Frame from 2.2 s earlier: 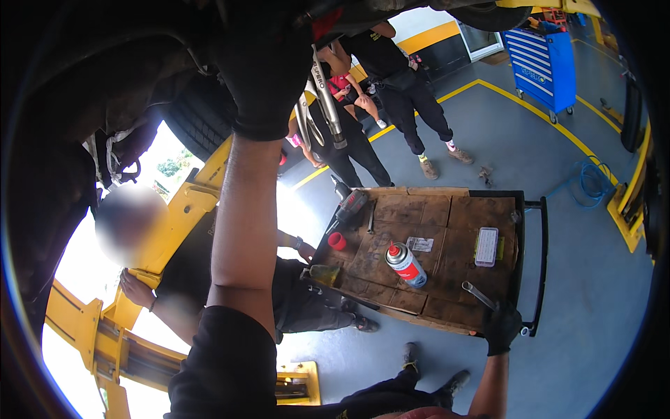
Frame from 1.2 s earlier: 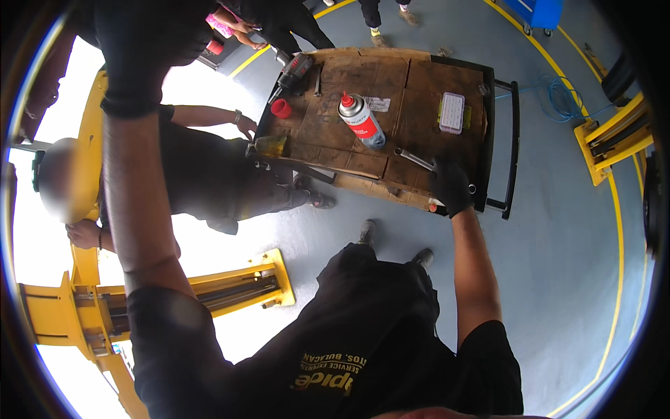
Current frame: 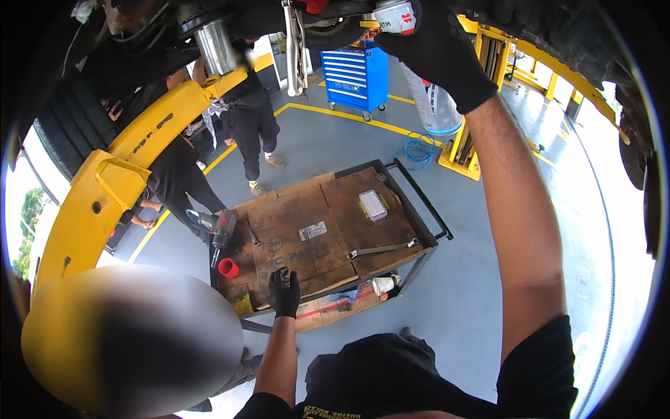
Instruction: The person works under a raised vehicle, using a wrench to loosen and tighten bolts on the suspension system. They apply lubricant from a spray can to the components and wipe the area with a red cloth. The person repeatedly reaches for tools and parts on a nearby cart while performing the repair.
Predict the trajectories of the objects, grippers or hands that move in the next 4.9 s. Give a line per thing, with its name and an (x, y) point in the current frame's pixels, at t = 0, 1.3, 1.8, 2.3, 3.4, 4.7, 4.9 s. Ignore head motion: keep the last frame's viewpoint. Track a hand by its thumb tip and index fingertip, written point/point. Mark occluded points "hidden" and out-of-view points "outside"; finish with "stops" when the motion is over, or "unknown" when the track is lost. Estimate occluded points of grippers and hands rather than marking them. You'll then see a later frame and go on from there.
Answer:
lubricant spray can with red nozzle: (421, 68) (389, 73) (392, 68) (385, 58) (379, 96) (377, 88) (376, 91)
left hand: (292, 274)/(285, 270) (302, 270)/(300, 273) (304, 267)/(302, 270) (306, 268)/(304, 271) (303, 269)/(300, 271) (298, 295)/(282, 280) (302, 313)/(285, 293)
right hand: (382, 37)/outside (376, 52)/outside (376, 44)/outside (373, 35)/outside (356, 63)/(398, 17) (377, 66)/(419, 18) (364, 73)/(414, 30)

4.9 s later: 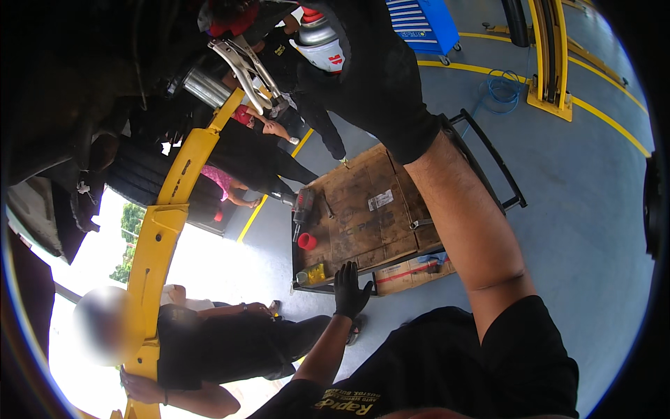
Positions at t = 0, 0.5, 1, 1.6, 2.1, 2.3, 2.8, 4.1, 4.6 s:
lubricant spray can with red nozzle: (335, 75) (390, 217) (386, 236) (385, 235) (385, 237) (377, 237) (381, 245) stops
left hand: (370, 282)/(353, 263) (372, 276)/(356, 262) (332, 207)/(317, 198) (385, 231)/(374, 215) (386, 231)/(365, 210) (389, 244)/(356, 223) (399, 255)/(385, 253) stops
right hand: (295, 75)/(303, 4) (383, 221)/(379, 184) (378, 244)/(379, 213) (427, 234)/(424, 216) (428, 228)/(429, 212) (427, 232)/(430, 219) (427, 231)/(429, 221) (430, 236)/(429, 228) (429, 237)/(431, 230)

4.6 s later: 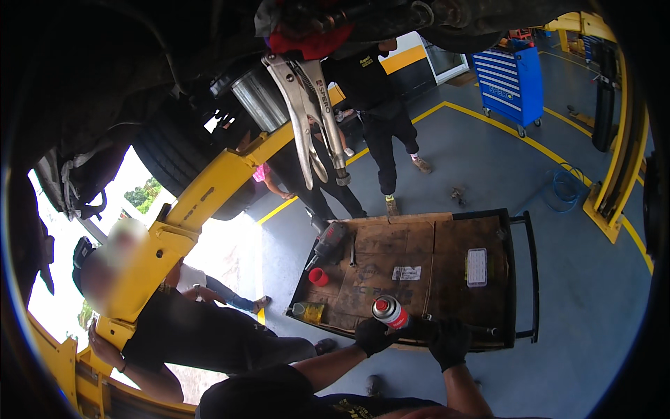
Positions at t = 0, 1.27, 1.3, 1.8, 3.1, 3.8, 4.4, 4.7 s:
silver offset ring wrench: (464, 326) (464, 326) (464, 326) (464, 326) (464, 326) (464, 326) (465, 323) (474, 304)
right hand: (435, 331)/(440, 325) (434, 337)/(437, 328) (434, 337)/(437, 328) (434, 326)/(444, 316) (438, 324)/(446, 313) (438, 320)/(443, 321) (441, 319)/(445, 316) (435, 323)/(439, 317)

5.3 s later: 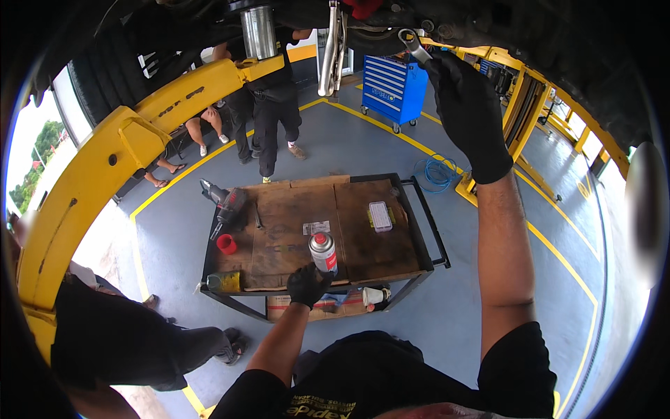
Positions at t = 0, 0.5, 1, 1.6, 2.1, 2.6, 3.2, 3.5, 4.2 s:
silver offset ring wrench: (452, 89) (503, 29) (510, 30) (511, 29) (507, 29) (508, 30) (501, 16) (426, 181) (387, 264)
left hand: (330, 276)/(316, 268) (335, 276)/(322, 269) (336, 275)/(324, 270) (338, 275)/(324, 271) (337, 275)/(324, 272) (337, 274)/(323, 272) (337, 274)/(324, 270) (333, 274)/(319, 271) (287, 266)/(282, 261)
right hand: (429, 75)/(430, 64) (438, 15)/(446, 5) (485, 29)/(480, 4) (489, 30)/(497, 13) (475, 28)/(495, 21) (476, 33)/(497, 22) (480, 25)/(481, 6) (428, 184)/(429, 179) (382, 268)/(383, 266)

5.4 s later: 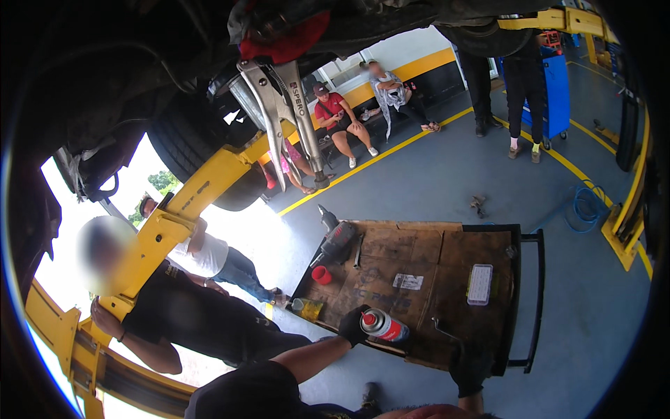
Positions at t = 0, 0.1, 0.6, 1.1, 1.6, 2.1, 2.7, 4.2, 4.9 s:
lubricant spray can with red nozzle: (385, 327) (385, 327) (385, 327) (385, 327) (389, 310) (389, 223) (352, 234) (475, 315) (417, 325)
left hand: (376, 326)/(372, 313) (377, 325)/(372, 313) (380, 318)/(376, 311) (381, 309)/(378, 305) (388, 307)/(381, 304) (386, 309)/(381, 308) stops
right hand: (458, 350)/(464, 342) (459, 349)/(465, 341) (460, 349)/(467, 343) (386, 339)/(398, 313) (375, 313)/(384, 285) (348, 125)/outside (286, 92)/outside (448, 145)/outside (441, 320)/(464, 311)

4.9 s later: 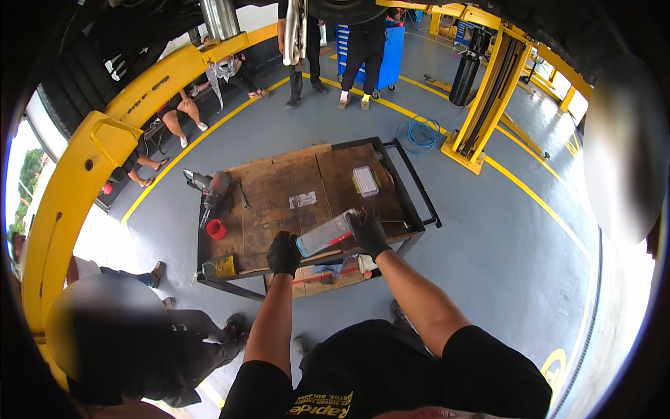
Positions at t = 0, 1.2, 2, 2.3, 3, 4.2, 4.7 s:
left hand: (294, 236)/(288, 236) (295, 239)/(288, 248) (303, 23)/(285, 34) (295, 8)/(280, 32) (297, 11)/(280, 34) (310, 175)/(301, 151) (473, 280)/(469, 272)
right hand: (350, 217)/(364, 205) (363, 244)/(368, 229) (365, 243)/(367, 231) (364, 241)/(366, 230) (364, 241)/(366, 229) (369, 249)/(374, 234) (469, 285)/(461, 280)

